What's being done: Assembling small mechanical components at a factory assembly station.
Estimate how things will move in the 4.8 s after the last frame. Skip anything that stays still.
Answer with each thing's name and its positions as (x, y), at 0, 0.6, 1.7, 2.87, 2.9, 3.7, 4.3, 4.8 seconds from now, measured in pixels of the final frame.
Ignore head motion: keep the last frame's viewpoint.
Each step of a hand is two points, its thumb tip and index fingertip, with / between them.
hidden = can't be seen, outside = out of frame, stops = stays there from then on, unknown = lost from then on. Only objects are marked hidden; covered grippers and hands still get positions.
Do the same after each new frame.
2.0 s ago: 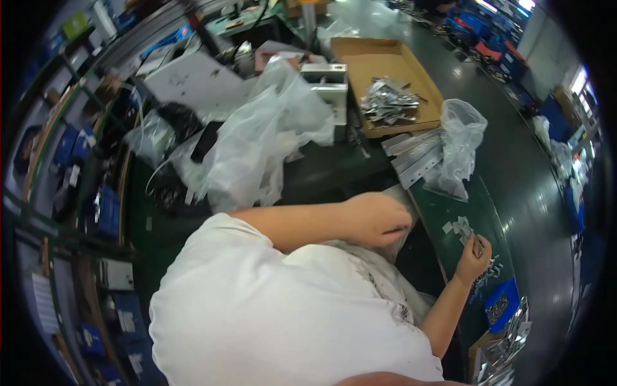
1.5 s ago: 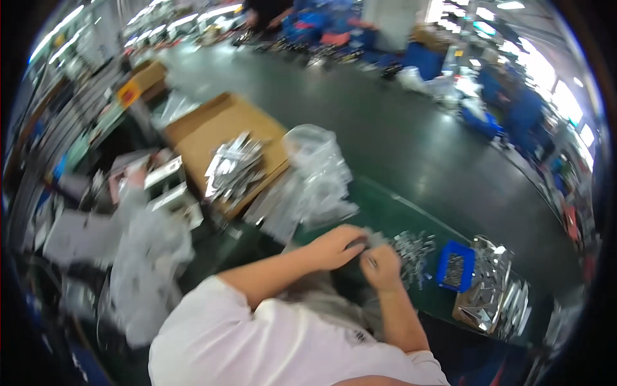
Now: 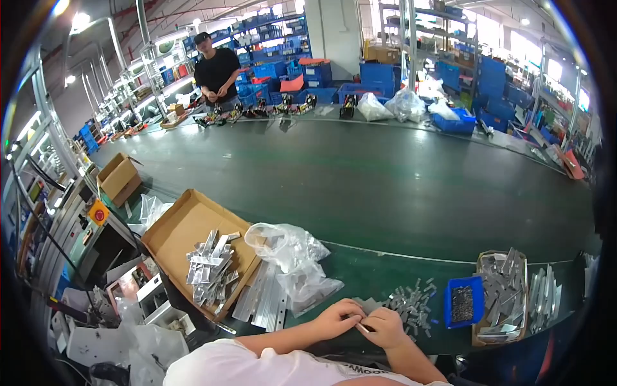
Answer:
long flat metal strip: (362, 325) (359, 297) (364, 307) (339, 304) (341, 306) (365, 309) (375, 309) (378, 318)
gray square insulating pad: hidden hidden hidden hidden hidden (377, 302) (396, 304) (381, 316)
left hand: (358, 319)/(363, 318) (350, 304)/(350, 303) (362, 321)/(361, 310) (336, 310)/(340, 307) (338, 311)/(342, 307) (363, 314)/(367, 310) (373, 314)/(376, 309) (376, 313)/(383, 315)
right hand: (358, 326)/(364, 325) (354, 306)/(366, 287) (367, 313)/(367, 309) (401, 335)/(404, 329) (407, 337)/(409, 330) (381, 308)/(383, 303) (399, 307)/(400, 304) (385, 319)/(385, 314)

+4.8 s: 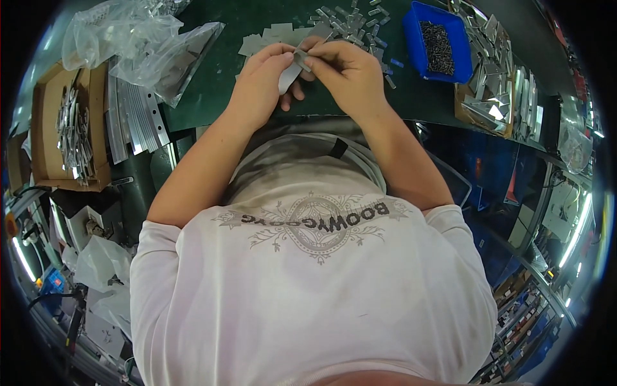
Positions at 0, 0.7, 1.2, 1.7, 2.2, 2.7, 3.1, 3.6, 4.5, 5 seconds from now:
long flat metal strip: (297, 64) (304, 54) (304, 51) (307, 50) (299, 46) (303, 49) (302, 50) (309, 44) (306, 63) (309, 61)
small metal clip: hidden hidden hidden hidden (333, 68) (341, 70) (309, 54) (311, 56) (306, 66) (308, 66)
left hand: (291, 56)/(305, 57) (294, 59)/(305, 62) (295, 61)/(305, 59) (297, 60)/(305, 62) (291, 53)/(300, 57) (291, 56)/(301, 60) (295, 61)/(304, 60) (301, 63)/(309, 61) (304, 65)/(313, 68) (306, 65)/(314, 67)
right hand: (310, 63)/(307, 55) (312, 63)/(307, 53) (314, 61)/(311, 53) (317, 59)/(314, 50) (347, 70)/(348, 60) (341, 73)/(340, 62) (319, 60)/(315, 51) (313, 71)/(311, 66) (314, 77)/(309, 73) (316, 78)/(315, 73)

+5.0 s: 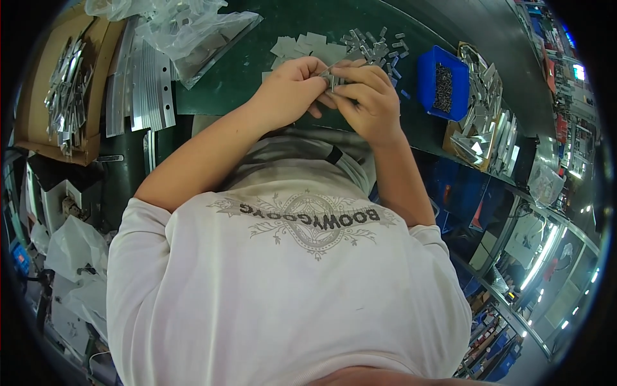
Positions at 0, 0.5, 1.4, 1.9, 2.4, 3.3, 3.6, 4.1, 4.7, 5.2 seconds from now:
long flat metal strip: (333, 77) (332, 75) (337, 68) (333, 66) (334, 66) (329, 74) (331, 72) (325, 79) (322, 77) (318, 76)
left hand: (330, 80)/(335, 83) (327, 78)/(334, 82) (325, 79)/(334, 78) (324, 78)/(332, 75) (325, 78)/(332, 74) (322, 79)/(334, 78) (322, 81)/(334, 79) (323, 81)/(333, 78) (321, 79)/(332, 78) (317, 74)/(327, 70)
right hand: (334, 94)/(338, 89) (339, 92)/(340, 86) (341, 94)/(337, 84) (336, 87)/(336, 80) (337, 90)/(336, 83) (336, 87)/(340, 72) (336, 90)/(342, 78) (332, 89)/(336, 74) (333, 89)/(336, 81) (327, 86)/(329, 65)

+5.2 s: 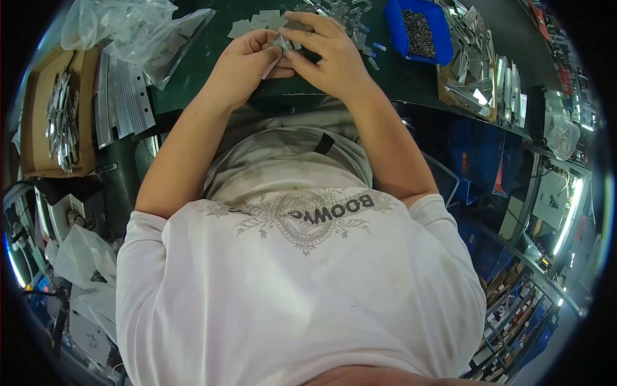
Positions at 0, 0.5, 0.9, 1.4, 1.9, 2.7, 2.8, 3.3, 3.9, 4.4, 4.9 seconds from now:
long flat metal strip: (280, 48) (286, 37) (282, 45) (284, 42) (284, 44) (282, 49) (280, 47) (251, 4) hidden hidden hidden
gray square insulating pad: (281, 44) (284, 41) (284, 45) (288, 46) (287, 45) (285, 45) (284, 43) (250, 13) hidden hidden hidden
small metal clip: (284, 43) (287, 42) (285, 45) (291, 46) (289, 44) (286, 45) (285, 43) (253, 10) hidden hidden hidden
long flat metal strip: hidden hidden hidden hidden hidden hidden hidden hidden hidden (472, 88) (500, 80)
left hand: (278, 47)/(290, 42) (280, 47)/(289, 40) (280, 46)/(290, 43) (281, 49)/(293, 44) (279, 48)/(292, 43) (279, 47)/(291, 44) (279, 46)/(290, 43) (244, 17)/(243, 18) (40, 115)/(29, 115) (242, 76)/(248, 49) (255, 65)/(259, 46)
right hand: (290, 55)/(284, 34) (292, 60)/(298, 51) (296, 54)/(289, 37) (290, 58)/(298, 42) (291, 58)/(291, 39) (291, 52)/(287, 32) (291, 55)/(289, 33) (325, 54)/(330, 32) (296, 64)/(305, 44) (480, 94)/(482, 86) (496, 89)/(500, 85)

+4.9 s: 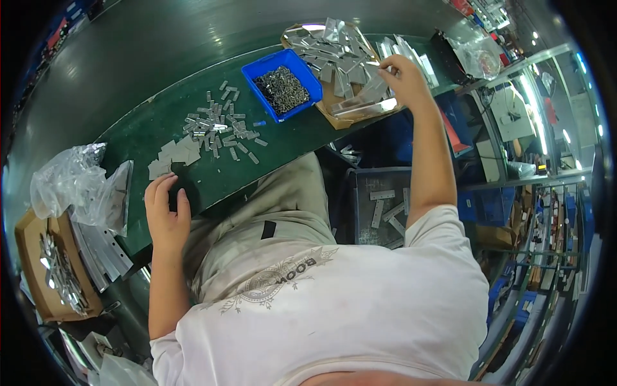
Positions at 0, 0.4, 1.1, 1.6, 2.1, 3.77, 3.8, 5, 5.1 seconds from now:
long flat metal strip: (378, 66) (243, 172) (205, 157) (190, 154) (189, 151) (216, 183) (217, 182) (177, 156) (185, 154)
small screw: hidden hidden hidden (268, 80) (241, 132) (217, 178) (216, 180) hidden hidden
left hand: (178, 194)/(173, 179) (238, 187)/(245, 177) (192, 170)/(204, 160) (181, 169)/(201, 157) (183, 163)/(202, 152) (220, 189)/(222, 178) (218, 188)/(221, 177) (173, 169)/(176, 164) (179, 169)/(182, 163)
right hand: (380, 77)/(381, 70) (258, 178)/(256, 182) (275, 90)/(275, 85) (272, 83)/(273, 78) (247, 133)/(245, 130) (236, 179)/(226, 176) (234, 179)/(224, 174) (209, 171)/(206, 165) (211, 177)/(207, 172)

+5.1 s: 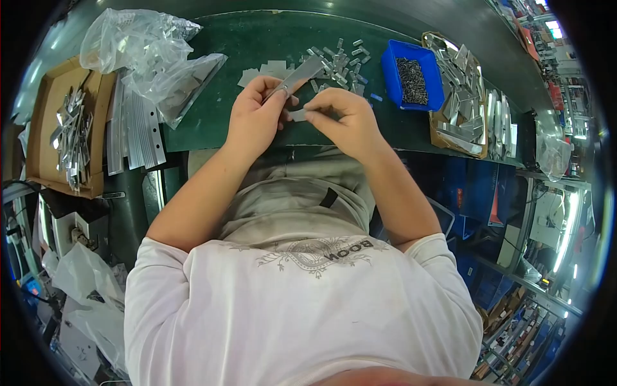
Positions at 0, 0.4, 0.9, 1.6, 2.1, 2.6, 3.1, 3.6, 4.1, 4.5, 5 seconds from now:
long flat metal strip: (294, 80) (308, 94) (309, 94) (308, 98) (306, 99) (308, 89) (310, 92) (323, 104) (310, 106) stops
small screw: hidden hidden hidden hidden (301, 101) (299, 95) (302, 98) (318, 107) (310, 106) (307, 107) hidden
gray square insulating pad: (299, 116) (302, 103) (306, 100) (301, 105) (300, 103) (299, 95) (301, 99) (317, 108) (309, 107) (306, 108) (302, 109)
small metal clip: hidden hidden hidden hidden hidden (360, 126) (363, 127) (341, 112) (315, 106) (314, 106) (307, 106)
left hand: (280, 90)/(285, 86) (291, 94)/(300, 98) (298, 104)/(302, 102) (295, 109)/(302, 105) (294, 108)/(299, 105) (288, 102)/(296, 98) (291, 104)/(298, 99) (305, 113)/(312, 107) (304, 112)/(310, 102) (304, 115)/(309, 107) (305, 113)/(311, 108)
right hand: (310, 117)/(309, 110) (312, 104)/(311, 96) (314, 99)/(315, 95) (309, 101)/(315, 96) (314, 101)/(318, 90) (371, 110)/(371, 94) (368, 138)/(365, 122) (344, 126)/(345, 109) (322, 114)/(319, 100) (320, 114)/(318, 100) (313, 113)/(314, 104)

